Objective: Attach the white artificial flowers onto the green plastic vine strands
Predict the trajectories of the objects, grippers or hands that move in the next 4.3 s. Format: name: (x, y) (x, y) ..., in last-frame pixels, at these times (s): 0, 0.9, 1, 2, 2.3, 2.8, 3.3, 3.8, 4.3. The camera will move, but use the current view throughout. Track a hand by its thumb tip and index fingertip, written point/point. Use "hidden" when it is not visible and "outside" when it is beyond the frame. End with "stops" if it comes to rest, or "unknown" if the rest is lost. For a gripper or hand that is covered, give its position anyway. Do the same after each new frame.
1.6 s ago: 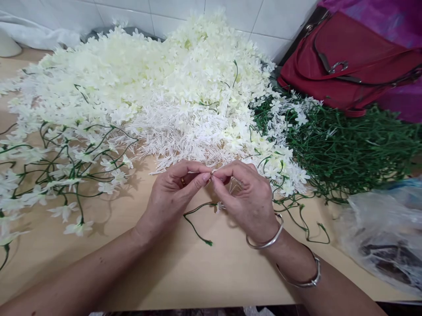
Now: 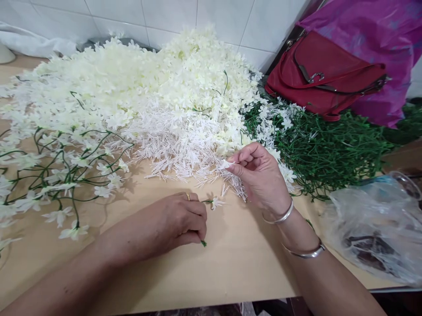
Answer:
green plastic vine strand: (200, 235) (189, 207) (187, 207) (188, 216) (187, 211) (186, 213) (184, 212) stops
white artificial flower: (225, 165) (213, 182) (212, 183) (206, 183) (207, 187) (206, 185) (201, 183) stops
left hand: (209, 240)/(201, 249) (207, 182)/(204, 188) (205, 183)/(203, 189) (203, 184)/(202, 186) (201, 183)/(199, 183) (203, 182)/(205, 181) (197, 178)/(197, 187) (198, 174)/(196, 184) (199, 175)/(198, 182)
right hand: (225, 166)/(243, 161) (211, 183)/(227, 176) (210, 185)/(225, 176) (205, 186)/(219, 178) (207, 189)/(208, 176) (204, 185)/(211, 185) (201, 188)/(206, 180) (200, 184)/(202, 174) (203, 180)/(204, 182)

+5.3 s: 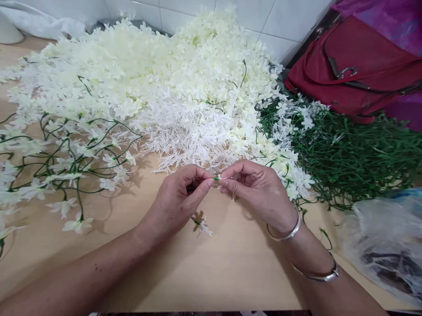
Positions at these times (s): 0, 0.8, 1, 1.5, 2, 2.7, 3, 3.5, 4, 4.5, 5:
green plastic vine strand: (194, 216) (194, 219) (193, 220) (192, 221) (191, 221) (193, 213) (71, 188) (126, 207) hidden hidden hidden
white artificial flower: (221, 179) (221, 178) (220, 178) (218, 178) (218, 177) (218, 178) (47, 209) hidden hidden hidden hidden
left hand: (214, 181)/(213, 186) (212, 181)/(211, 188) (212, 179)/(210, 187) (211, 182)/(211, 187) (212, 180)/(210, 186) (212, 179)/(208, 186) (147, 128)/(167, 122) (200, 160)/(200, 158) (111, 100)/(110, 93) (193, 123)/(189, 117) (206, 101)/(212, 103)
right hand: (216, 184)/(223, 180) (213, 184)/(219, 175) (215, 185)/(221, 175) (214, 179)/(219, 182) (215, 179)/(220, 180) (214, 184)/(219, 180) (219, 172)/(219, 170) (222, 178)/(220, 183) (215, 179)/(213, 175) (216, 175)/(213, 182) (237, 165)/(225, 167)

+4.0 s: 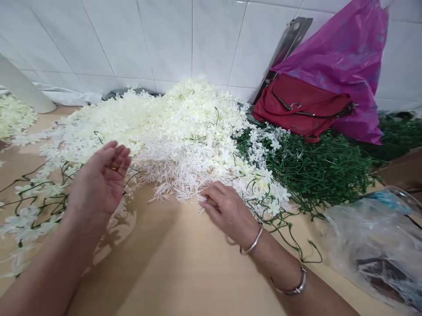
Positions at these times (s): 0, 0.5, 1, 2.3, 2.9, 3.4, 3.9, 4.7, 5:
green plastic vine strand: (197, 140) (197, 139) (197, 138) (203, 229) stops
white artificial flower: hidden hidden hidden hidden (187, 155) (211, 178) (210, 188) (210, 192) (212, 192)
left hand: (119, 150)/(118, 146) (176, 160)/(175, 155) (189, 140)/(194, 140) (201, 165)/(203, 164) (184, 156)/(189, 158) (211, 178)/(203, 173) (211, 191)/(205, 185) (214, 193)/(209, 185) (213, 194)/(209, 185)
right hand: (203, 201)/(200, 198) (202, 198)/(200, 204) (216, 187)/(206, 190) (233, 176)/(227, 179) (228, 178)/(224, 183) (229, 180)/(234, 178) (215, 189)/(214, 190) (210, 194)/(213, 194) (209, 199)/(213, 186)

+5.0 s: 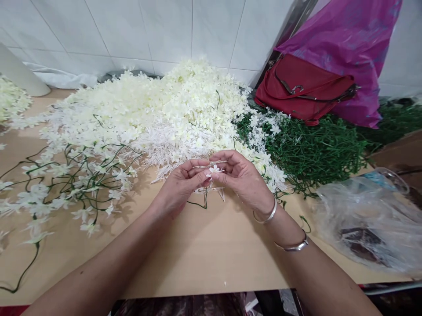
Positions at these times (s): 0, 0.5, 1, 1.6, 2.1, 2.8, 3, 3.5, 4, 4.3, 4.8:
white artificial flower: (214, 169) (214, 173) (222, 163) (222, 161) (222, 161) (222, 164) (209, 166) (201, 175) (203, 171) (206, 164) (227, 161)
left hand: (214, 170)/(210, 164) (215, 170)/(214, 172) (198, 154)/(199, 158) (201, 153)/(202, 155) (205, 157)/(204, 159) (189, 172)/(192, 170) (184, 187)/(193, 180) (174, 187)/(184, 182) (170, 155)/(178, 156) (172, 154)/(176, 157) (163, 178)/(166, 176)
right hand: (210, 175)/(214, 164) (210, 177)/(219, 177) (216, 166)/(226, 166) (217, 164)/(226, 163) (217, 164)/(225, 163) (220, 163)/(219, 168) (217, 165)/(215, 169) (206, 170)/(202, 176) (206, 168)/(206, 172) (206, 158)/(208, 165) (227, 159)/(227, 165)

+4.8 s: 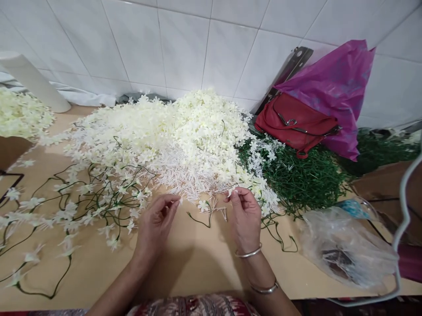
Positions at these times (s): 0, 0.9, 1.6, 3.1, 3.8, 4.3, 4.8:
green plastic vine strand: (207, 226) (196, 226) (182, 232) (183, 236) (183, 235) (182, 234) (181, 241)
white artificial flower: (231, 191) (224, 196) (203, 206) (194, 210) stops
left hand: (177, 203)/(179, 199) (188, 211)/(187, 212) (194, 210)/(196, 207) (190, 214)/(191, 218) stops
right hand: (231, 191)/(231, 193) (225, 195)/(224, 197) (204, 207)/(205, 208) (193, 211)/(195, 213) (195, 209)/(198, 211) (195, 211)/(197, 213) (198, 209)/(200, 206)

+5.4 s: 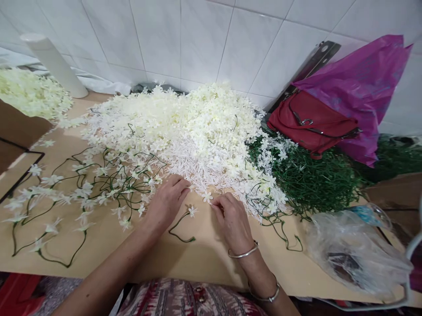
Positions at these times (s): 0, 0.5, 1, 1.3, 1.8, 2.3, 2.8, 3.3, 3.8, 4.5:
green plastic vine strand: (171, 232) (171, 232) (171, 232) (171, 232) (171, 232) (171, 232) (171, 232) (171, 232) (171, 232) (189, 218)
white artificial flower: (192, 211) (192, 211) (192, 211) (192, 211) (192, 211) (192, 211) (192, 211) (192, 211) (192, 211) (206, 214)
white artificial flower: (207, 197) (206, 186) (207, 189) (205, 190) (208, 188) (211, 193) (217, 189) (238, 180) stops
left hand: (187, 187)/(191, 187) (202, 183)/(202, 182) (204, 187)/(206, 184) (204, 188)/(208, 185) (202, 192)/(208, 187) (205, 194)/(209, 190) (205, 195)/(208, 192) (199, 186)/(204, 183) (193, 194)/(196, 192) (192, 237)/(191, 244)
right hand: (216, 204)/(213, 209) (214, 189)/(213, 189) (212, 190)/(208, 193) (210, 191)/(208, 193) (211, 192)/(216, 176) (214, 192)/(213, 193) (219, 189)/(222, 191) (236, 180)/(239, 181) (233, 180)/(235, 180) (233, 180)/(235, 181)

